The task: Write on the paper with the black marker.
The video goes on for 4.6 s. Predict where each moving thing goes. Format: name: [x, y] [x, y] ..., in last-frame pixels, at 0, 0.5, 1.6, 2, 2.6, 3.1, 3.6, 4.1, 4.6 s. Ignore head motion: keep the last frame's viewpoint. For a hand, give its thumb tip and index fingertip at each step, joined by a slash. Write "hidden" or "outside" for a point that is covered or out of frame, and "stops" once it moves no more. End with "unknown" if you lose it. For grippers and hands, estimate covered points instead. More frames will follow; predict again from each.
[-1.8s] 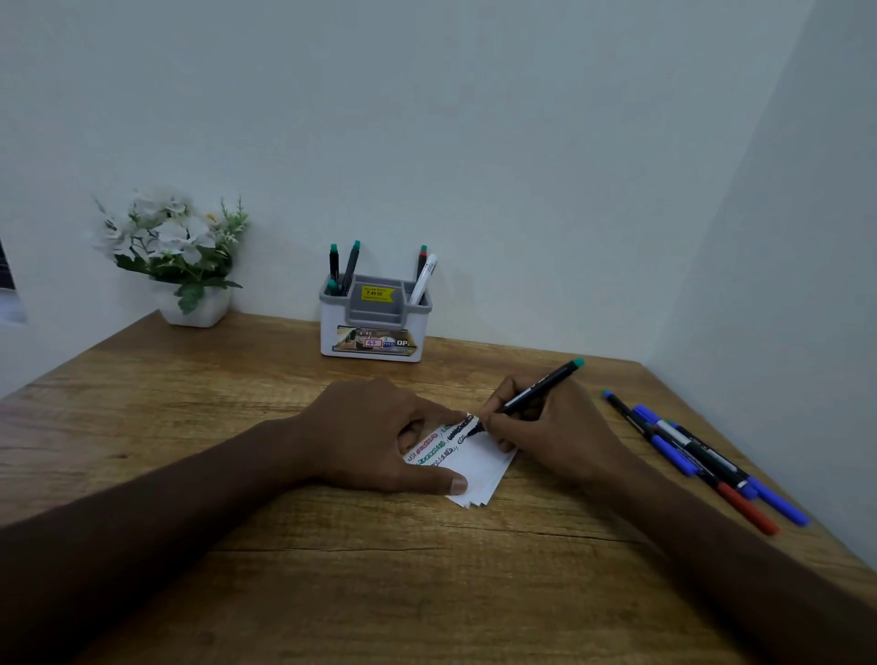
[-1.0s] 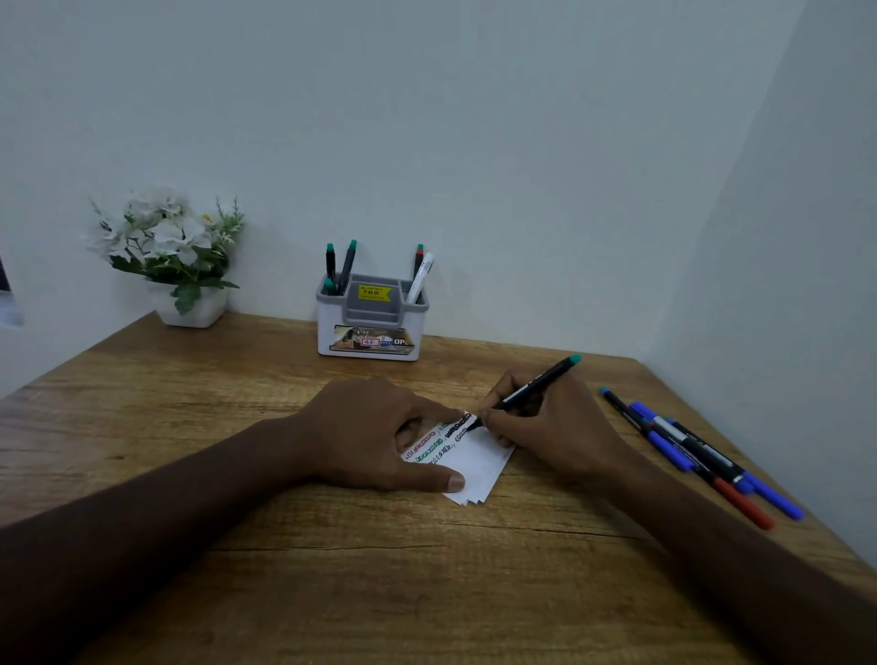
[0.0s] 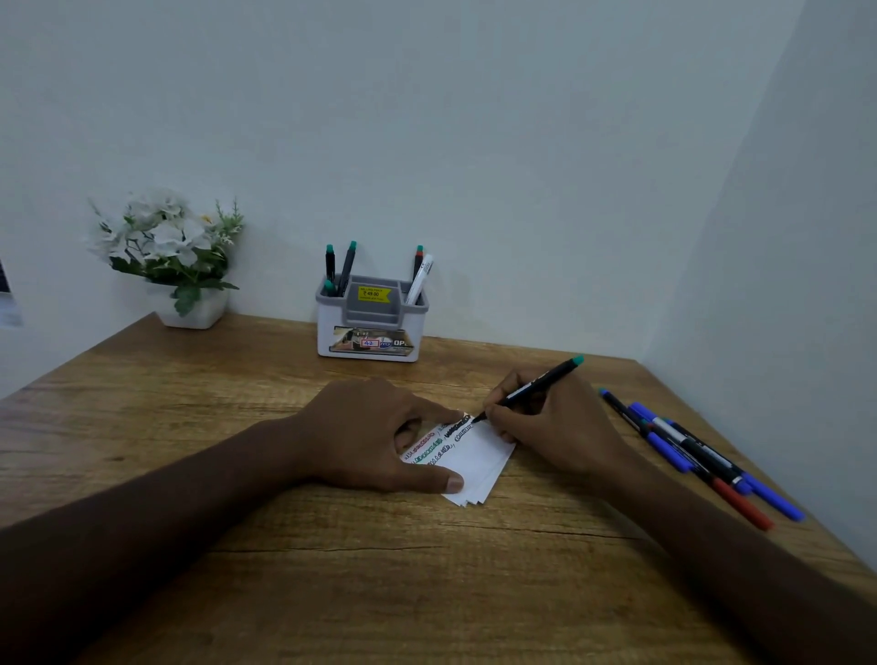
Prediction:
black marker with green end: [529, 388] [531, 390] [536, 371] [528, 370] [492, 396] [479, 374] [471, 381] [408, 261] [412, 253]
left hand: [467, 476]/[486, 397] [465, 480]/[486, 404] [426, 387]/[447, 349] [439, 396]/[458, 358] [447, 401]/[474, 370] [442, 401]/[447, 387] [452, 411]/[461, 389] [427, 286]/[422, 282] [417, 279]/[395, 291]
right hand: [497, 406]/[494, 411] [496, 407]/[494, 412] [507, 367]/[496, 364] [501, 363]/[501, 368] [466, 399]/[461, 379] [477, 367]/[469, 370] [463, 379]/[461, 373] [466, 387]/[476, 358] [476, 390]/[478, 366]

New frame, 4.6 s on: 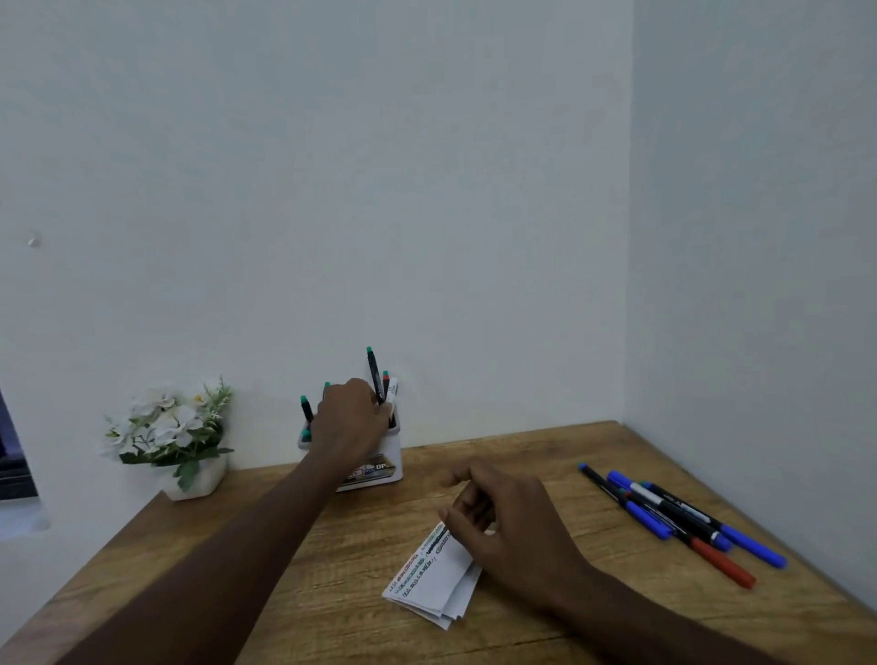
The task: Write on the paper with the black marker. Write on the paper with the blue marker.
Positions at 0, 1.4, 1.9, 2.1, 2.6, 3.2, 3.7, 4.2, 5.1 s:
black marker with green end: [377, 383] [378, 407] stops
thin blue marker: [625, 502] [554, 505] [527, 529] [527, 529] [527, 529] [496, 454] [445, 492] [481, 447] [483, 540]
thin blue marker: [715, 524] [729, 535] [624, 492] [557, 463] [539, 463] stops
thin red marker: [691, 542] hidden [657, 554] [634, 510] [496, 549] stops
thick blue permanent marker: [667, 510] hidden hidden [538, 495] [435, 514] stops
left hand: [386, 404]/[368, 421] [431, 567]/[440, 537] [432, 566]/[442, 535] [431, 565]/[442, 537] [436, 563]/[445, 535] [414, 515]/[428, 484] [418, 510]/[445, 501] [397, 501]/[415, 486] [423, 560]/[430, 525]
right hand: [441, 508]/[439, 484] [544, 485]/[552, 450] [520, 474]/[534, 451] [542, 493]/[566, 464] [526, 454]/[527, 447] [478, 458]/[481, 463] [421, 502]/[415, 501] [473, 445]/[453, 457] [440, 577]/[424, 575]

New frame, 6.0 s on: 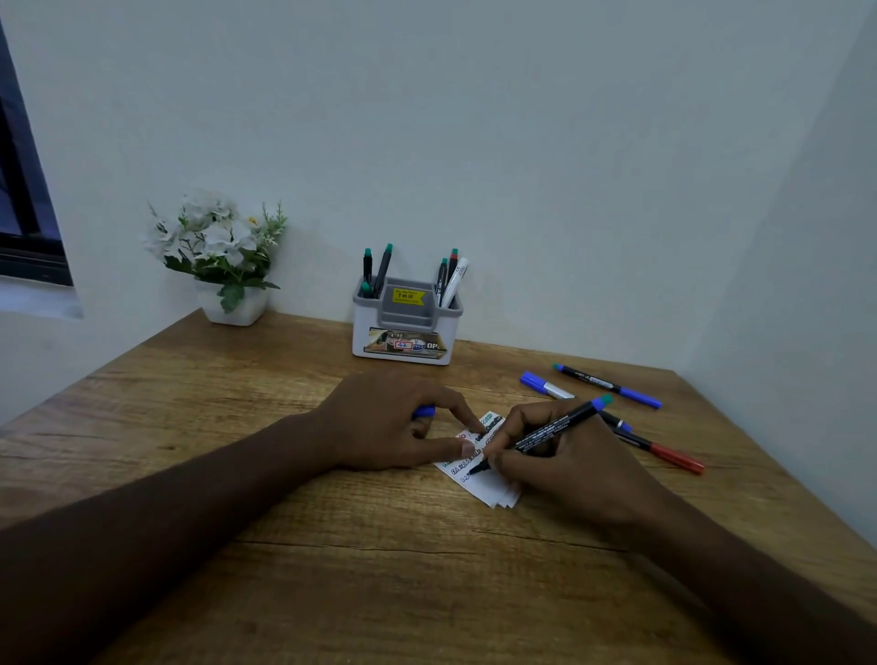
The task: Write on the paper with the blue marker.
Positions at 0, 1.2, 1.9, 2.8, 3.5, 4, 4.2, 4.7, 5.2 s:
thin blue marker: [543, 433] [552, 427] [554, 423] [559, 421] [571, 387] [557, 399] [556, 388] [538, 381] [525, 383]
left hand: [479, 440]/[484, 412] [477, 440]/[483, 414] [477, 442]/[485, 415] [479, 441]/[484, 417] [464, 396]/[483, 398] [469, 411]/[473, 415] [470, 414]/[472, 421] [480, 415]/[482, 436] [482, 416]/[477, 425]
right hand: [494, 456]/[488, 457] [500, 446]/[498, 448] [505, 442]/[499, 443] [511, 438]/[509, 443] [540, 385]/[532, 373] [525, 400]/[523, 393] [525, 390]/[526, 378] [542, 370]/[528, 369] [513, 381]/[513, 372]

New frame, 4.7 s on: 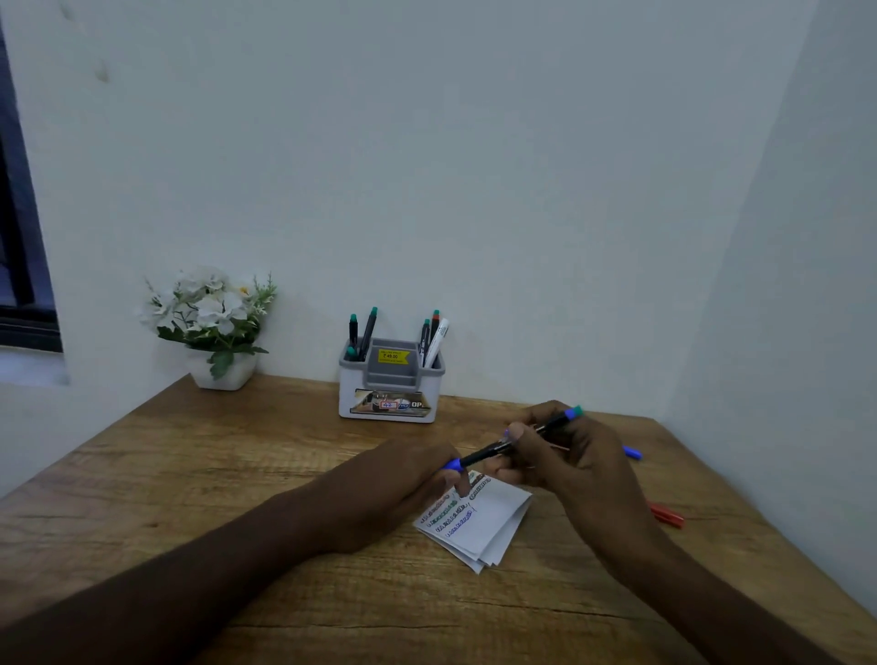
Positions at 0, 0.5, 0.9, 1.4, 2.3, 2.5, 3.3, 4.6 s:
thin blue marker: [514, 440] [502, 443] [473, 431] [432, 286] [423, 338] stops
thin red marker: [654, 511] [654, 511] [654, 511] [654, 511] [654, 511] [601, 477] [494, 457] [545, 476]
left hand: [461, 474]/[464, 496] [464, 475]/[459, 484] [455, 453]/[467, 445] [436, 293]/[428, 303] [473, 504]/[475, 484] [474, 514]/[482, 490] [467, 454]/[487, 456] [470, 524]/[470, 468]
right hand: [517, 429]/[505, 428] [490, 441]/[490, 432] [495, 452]/[521, 387] [487, 464]/[495, 435] [577, 463]/[589, 462] [597, 468]/[598, 466] [474, 459]/[469, 448] [499, 493]/[493, 488]

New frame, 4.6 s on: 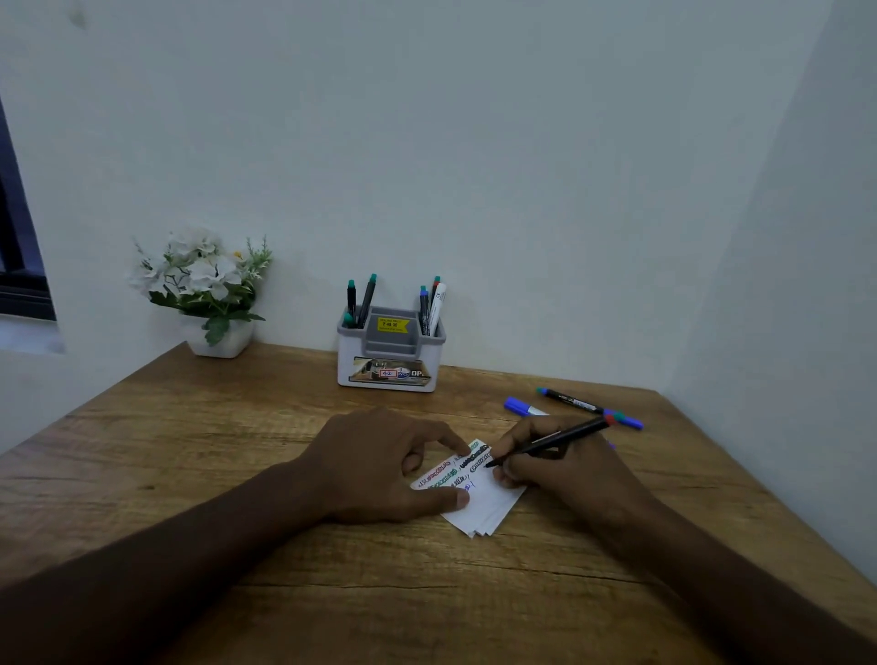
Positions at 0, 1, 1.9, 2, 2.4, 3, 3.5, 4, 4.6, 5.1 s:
thin red marker: [551, 440] [540, 441] [548, 436] [553, 434] [559, 432] [563, 428] [576, 417] [578, 408] [553, 411] [533, 408]
left hand: [471, 492]/[471, 437] [471, 486]/[470, 434] [469, 488]/[467, 438] [470, 489]/[467, 441] [471, 488]/[469, 442] [472, 490]/[470, 442] [450, 459]/[455, 433] [422, 426]/[447, 384] [448, 436]/[464, 415] [475, 439]/[488, 427]
right hand: [501, 463]/[495, 457] [500, 460]/[496, 457] [508, 455]/[503, 455] [509, 454]/[504, 455] [512, 452]/[507, 451] [518, 452]/[511, 450] [527, 435]/[522, 431] [531, 410]/[511, 406] [527, 413]/[514, 410] [501, 417]/[497, 419]

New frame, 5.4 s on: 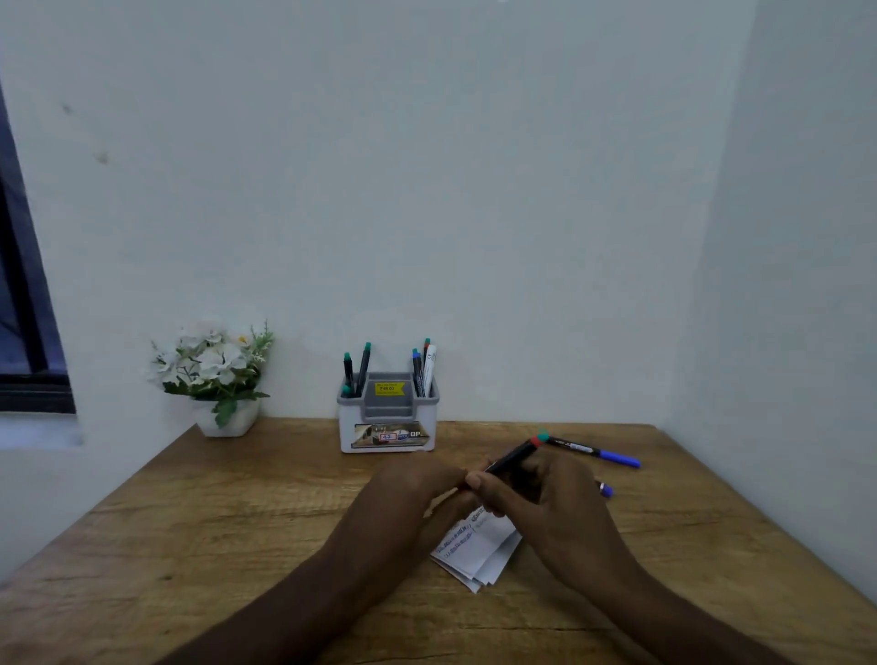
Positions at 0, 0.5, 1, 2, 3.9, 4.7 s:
thin red marker: [499, 468] [347, 303] [343, 361] [346, 372] stops
thick blue permanent marker: [600, 487] [600, 487] [604, 466] [499, 489] [484, 489] [448, 538]
left hand: [477, 493]/[489, 482] [362, 315]/[354, 312] [362, 329]/[332, 351] [472, 480]/[488, 481] [488, 483]/[483, 474] [444, 520]/[460, 494]
right hand: [475, 475]/[476, 483] [518, 471]/[514, 449] [539, 458]/[536, 440] [483, 468]/[476, 454] [495, 456]/[475, 459] [462, 506]/[460, 514]

